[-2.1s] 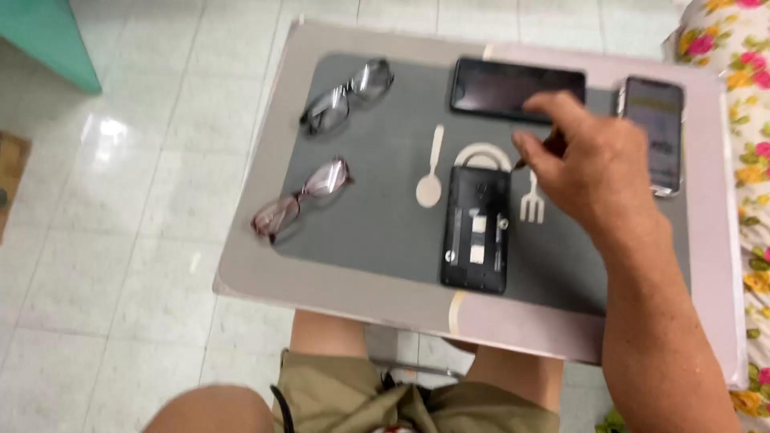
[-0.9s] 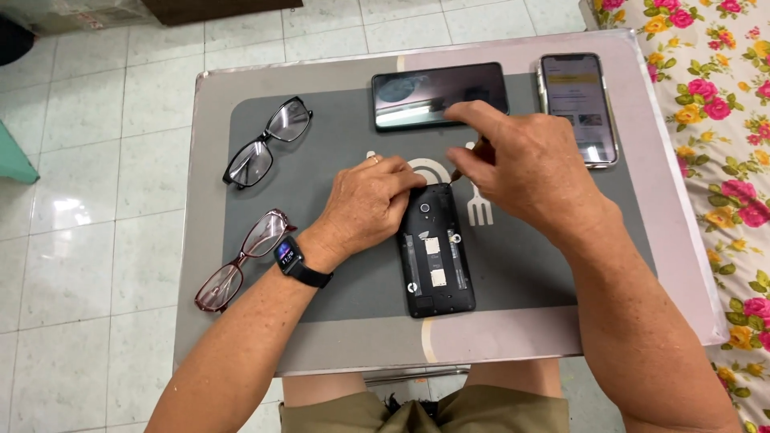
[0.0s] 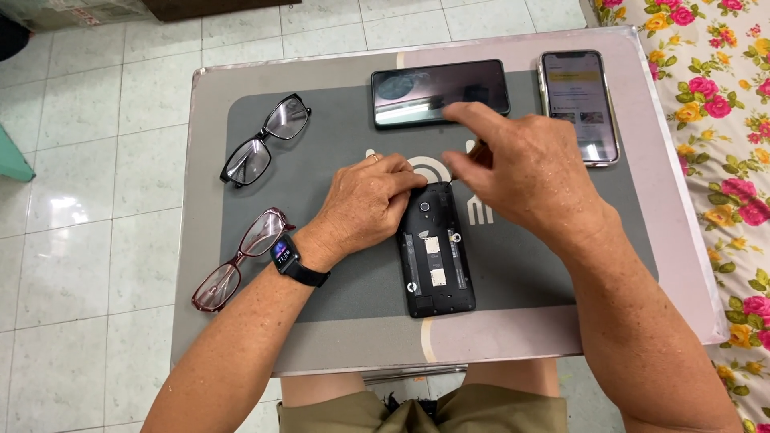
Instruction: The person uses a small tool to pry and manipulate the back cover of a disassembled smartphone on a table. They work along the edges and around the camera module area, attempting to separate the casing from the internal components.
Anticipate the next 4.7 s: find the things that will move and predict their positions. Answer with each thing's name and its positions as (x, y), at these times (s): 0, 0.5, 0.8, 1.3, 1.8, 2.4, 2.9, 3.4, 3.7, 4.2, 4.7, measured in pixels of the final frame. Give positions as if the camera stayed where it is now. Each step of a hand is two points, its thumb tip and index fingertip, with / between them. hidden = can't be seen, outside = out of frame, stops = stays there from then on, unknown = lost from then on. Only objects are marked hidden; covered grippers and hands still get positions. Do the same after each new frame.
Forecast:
small screwdriver: (473, 154) (468, 157) (466, 156) (465, 159) (469, 156) (471, 155) (470, 158) (469, 161) (476, 167) (483, 233) (476, 252)
left hand: (403, 185)/(424, 183) (402, 185)/(423, 182) (405, 185)/(424, 183) (405, 186)/(422, 183) (386, 244)/(396, 187) (398, 211)/(392, 176) (457, 308)/(457, 235) (402, 173)/(401, 179) (392, 187)/(390, 161) (389, 239)/(387, 212) (541, 423)/(556, 393)
right hand: (457, 150)/(448, 113) (458, 153)/(438, 123) (438, 159)/(439, 122) (448, 149)/(438, 130) (451, 153)/(435, 121) (464, 153)/(434, 117) (473, 155)/(441, 125) (449, 151)/(445, 124) (463, 142)/(456, 125) (468, 200)/(463, 191) (472, 226)/(487, 249)

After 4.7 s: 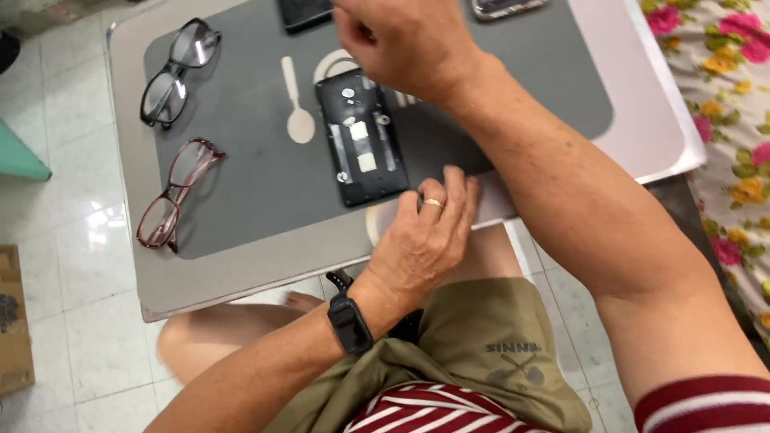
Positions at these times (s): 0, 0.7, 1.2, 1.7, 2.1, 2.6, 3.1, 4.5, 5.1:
small screwdriver: (365, 36) (380, 67) (367, 52) (349, 58) (361, 57) (378, 51) (358, 62) (366, 61) (371, 59)
left hand: (460, 204)/(474, 174) (469, 270)/(475, 229) (307, 104)/(328, 79) (294, 118)/(318, 118) (318, 107)/(336, 102) (308, 118)/(336, 105) (307, 122)/(323, 126) (316, 120)/(325, 125) (313, 122)/(329, 116)
right hand: (352, 3)/(372, 25) (350, 58)/(332, 43) (344, 48)/(319, 18) (342, 44)/(325, 19) (343, 36)/(330, 36) (361, 32)/(338, 15) (367, 61)/(313, 26) (349, 47)/(330, 35) (356, 56)/(331, 31)

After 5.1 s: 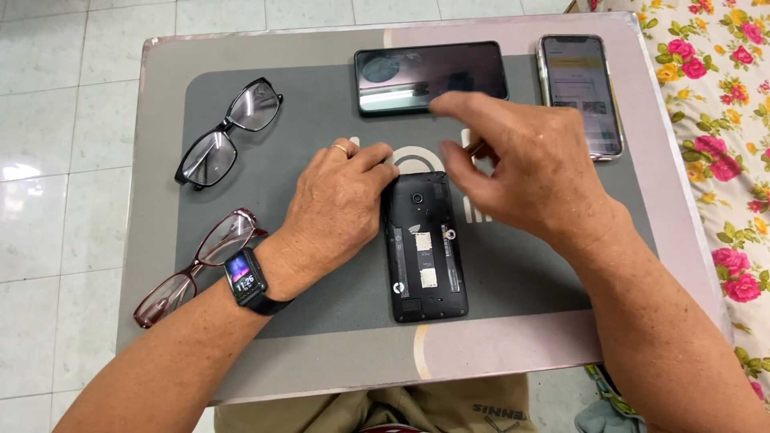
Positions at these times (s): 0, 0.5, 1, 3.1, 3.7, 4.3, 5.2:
small screwdriver: (472, 149) (469, 153) (448, 153) (433, 140) (425, 132) stops
red-framed eyeglasses: (196, 266) (196, 266) (196, 266) (196, 266) (196, 266) (196, 266) (217, 191)
small table with grey and pink mat top: (407, 192) (407, 192) (404, 198) (387, 178) stops
left hand: (373, 180)/(389, 177) (358, 196)/(376, 191) (98, 205)/(155, 211) outside (359, 156)/(362, 168) (364, 164)/(365, 171) (234, 199)/(229, 176)
right hand: (454, 140)/(440, 113) (470, 131)/(453, 105) (436, 135)/(429, 105) (413, 124)/(401, 104) (424, 122)/(389, 103) (414, 123)/(401, 109) (415, 119)/(404, 99)

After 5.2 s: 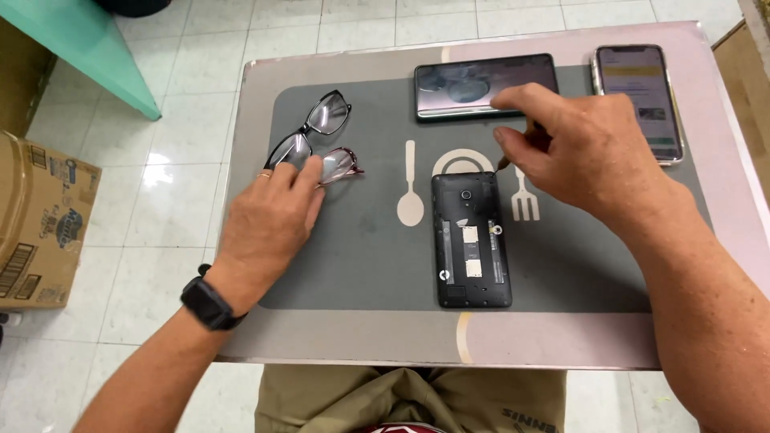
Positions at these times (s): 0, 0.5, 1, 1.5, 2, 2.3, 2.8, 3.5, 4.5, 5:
left hand: (314, 188)/(313, 164) (388, 163)/(394, 155) (448, 174)/(452, 173) stops
right hand: (508, 127)/(499, 104) (507, 129)/(481, 108) (514, 133)/(501, 116) (513, 134)/(477, 116) (520, 143)/(489, 118) (528, 150)/(482, 121) (513, 150)/(480, 121) (512, 148)/(484, 113) (516, 138)/(492, 113) (520, 142)/(482, 115)

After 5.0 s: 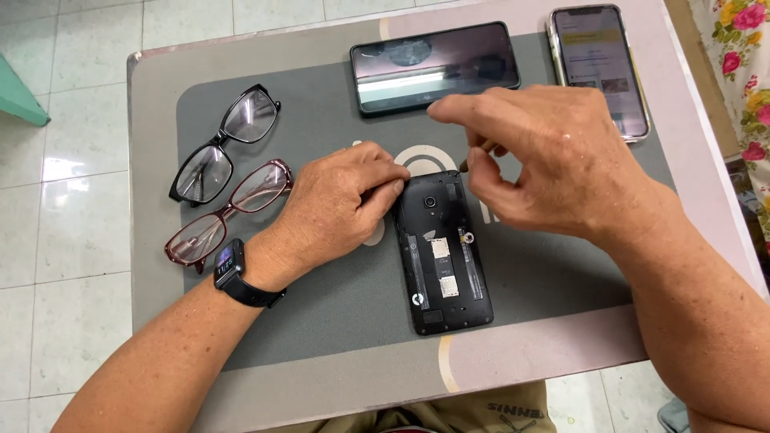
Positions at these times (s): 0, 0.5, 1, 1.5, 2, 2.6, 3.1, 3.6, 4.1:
left hand: (398, 182)/(411, 179) (393, 176)/(416, 154) (384, 167)/(406, 127) (377, 169)/(406, 159) (379, 171)/(406, 161) (382, 178)/(408, 166) (379, 181)/(404, 171) stops
right hand: (485, 141)/(438, 114) (466, 136)/(443, 114) (474, 138)/(448, 120) (456, 141)/(453, 122) (461, 139)/(454, 113) (471, 142)/(445, 116) (486, 139)/(446, 115) (463, 144)/(454, 113) (472, 141)/(447, 116)

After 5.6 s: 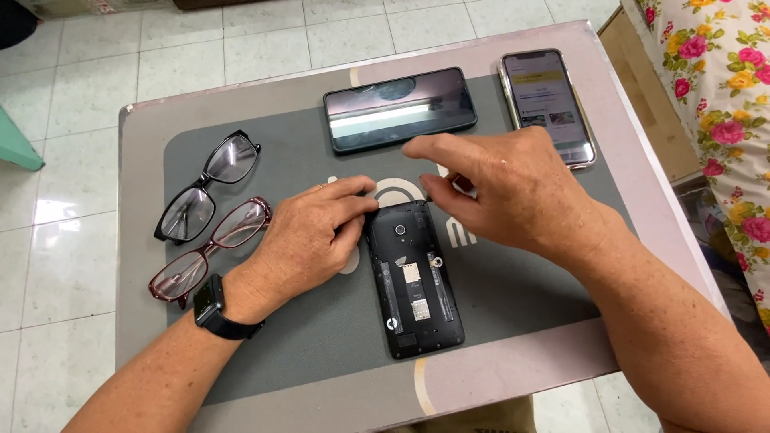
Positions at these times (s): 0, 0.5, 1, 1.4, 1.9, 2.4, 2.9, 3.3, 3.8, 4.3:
right hand: (432, 176)/(412, 153) (446, 178)/(407, 162) (444, 186)/(394, 168) (444, 181)/(396, 163) (440, 181)/(422, 177) (425, 183)/(443, 177) (424, 184)/(412, 152) (433, 179)/(413, 153) (438, 180)/(408, 157) (440, 174)/(413, 156)

